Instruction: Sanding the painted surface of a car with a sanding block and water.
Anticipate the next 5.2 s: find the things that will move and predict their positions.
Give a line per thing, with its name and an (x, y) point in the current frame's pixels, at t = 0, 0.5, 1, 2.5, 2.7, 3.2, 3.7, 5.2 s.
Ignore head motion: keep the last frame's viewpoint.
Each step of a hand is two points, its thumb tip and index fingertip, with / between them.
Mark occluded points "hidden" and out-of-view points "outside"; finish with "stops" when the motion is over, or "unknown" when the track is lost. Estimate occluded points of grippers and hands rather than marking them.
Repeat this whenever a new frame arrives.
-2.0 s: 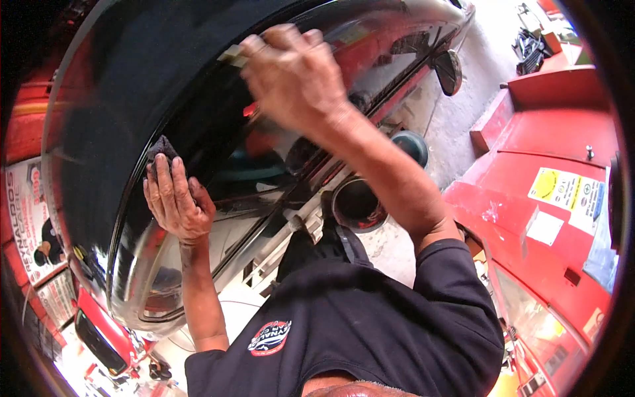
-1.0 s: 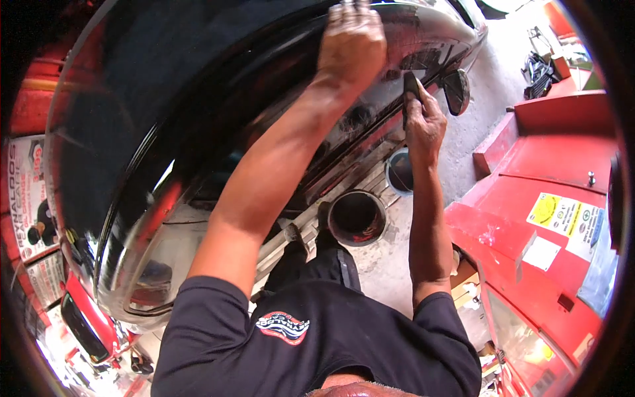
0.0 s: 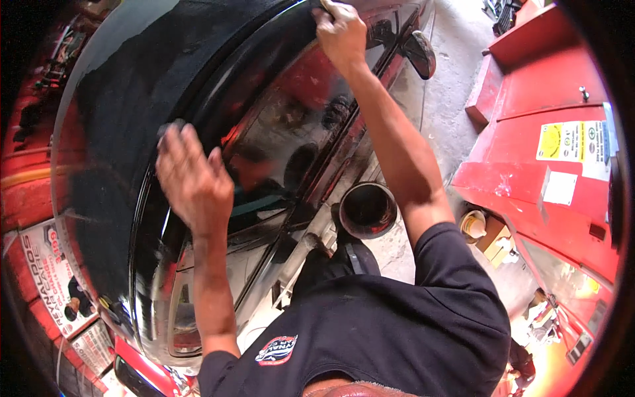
sanding block wrapped in sandpaper: (320, 11) (383, 120) (271, 74) (216, 111) (298, 9) (300, 28) (253, 68) (250, 61)
small dark cloth: (172, 130) (183, 119) (195, 109) (167, 164) stops
left hand: (215, 145)/(190, 122) (341, 13)/outside (212, 146)/(213, 117) (194, 190)/(182, 170) stops
right hand: (320, 13)/outside (382, 125)/(386, 110) (283, 96)/(283, 66) (229, 107)/(226, 82) (281, 28)/(287, 7) (283, 41)/(292, 22) (260, 85)/(269, 59) (259, 80)/(257, 57)

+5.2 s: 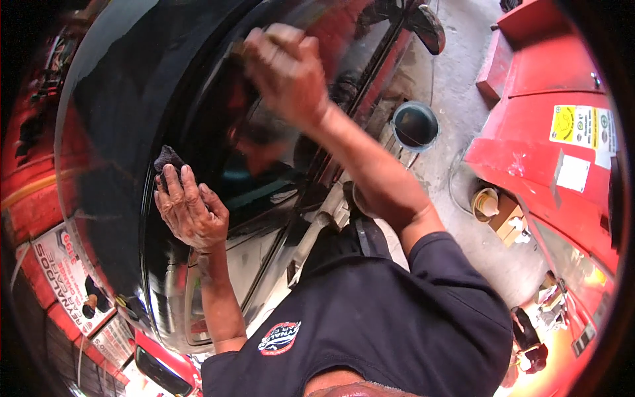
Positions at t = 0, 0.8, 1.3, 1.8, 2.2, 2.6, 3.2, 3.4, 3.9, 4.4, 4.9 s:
sanding block wrapped in sandpaper: (242, 50) (235, 62) (276, 28) (297, 14) (299, 17) (297, 9) (217, 114) (292, 10) outside (239, 73) (324, 46)
small dark cloth: (169, 160) (168, 161) (169, 158) (173, 151) (173, 151) (172, 150) (170, 157) (170, 151) (183, 142) (167, 155) (186, 107)
left hand: (197, 185)/(184, 165) (196, 186)/(183, 165) (198, 183)/(184, 162) (200, 179)/(187, 158) (201, 179)/(188, 157) (201, 176)/(190, 155) (200, 178)/(187, 157) (203, 177)/(187, 156) (223, 174)/(200, 152) (204, 181)/(186, 161) (239, 122)/(209, 100)
right hand: (254, 68)/(249, 45) (252, 73)/(248, 51) (272, 51)/(268, 27) (286, 40)/(288, 20) (285, 37)/(296, 14) (285, 33)/(292, 11) (246, 113)/(240, 88) (285, 25)/(287, 14) (297, 12)/outside (249, 89)/(241, 73) (318, 55)/(326, 33)

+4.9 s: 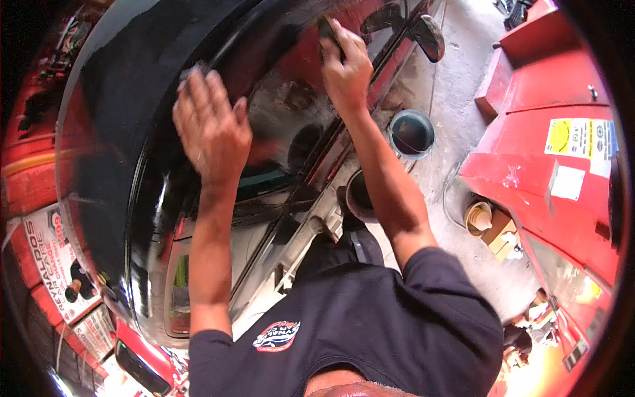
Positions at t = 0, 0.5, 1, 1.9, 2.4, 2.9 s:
sanding block wrapped in sandpaper: (329, 34) (373, 98) (226, 110) (228, 58) (208, 120) (217, 56)
small dark cloth: (195, 73) (173, 113) (158, 151) (159, 159) (165, 152) (162, 152)
left hand: (242, 95)/(217, 69) (323, 30)/(325, 6) (171, 188)/(174, 160) (176, 191)/(173, 168) (178, 189)/(177, 166) (177, 186)/(175, 163)
right hand: (323, 42)/(332, 23) (367, 104)/(373, 88) (235, 123)/(225, 98) (253, 55)/(244, 32) (227, 112)/(214, 92) (239, 59)/(236, 36)

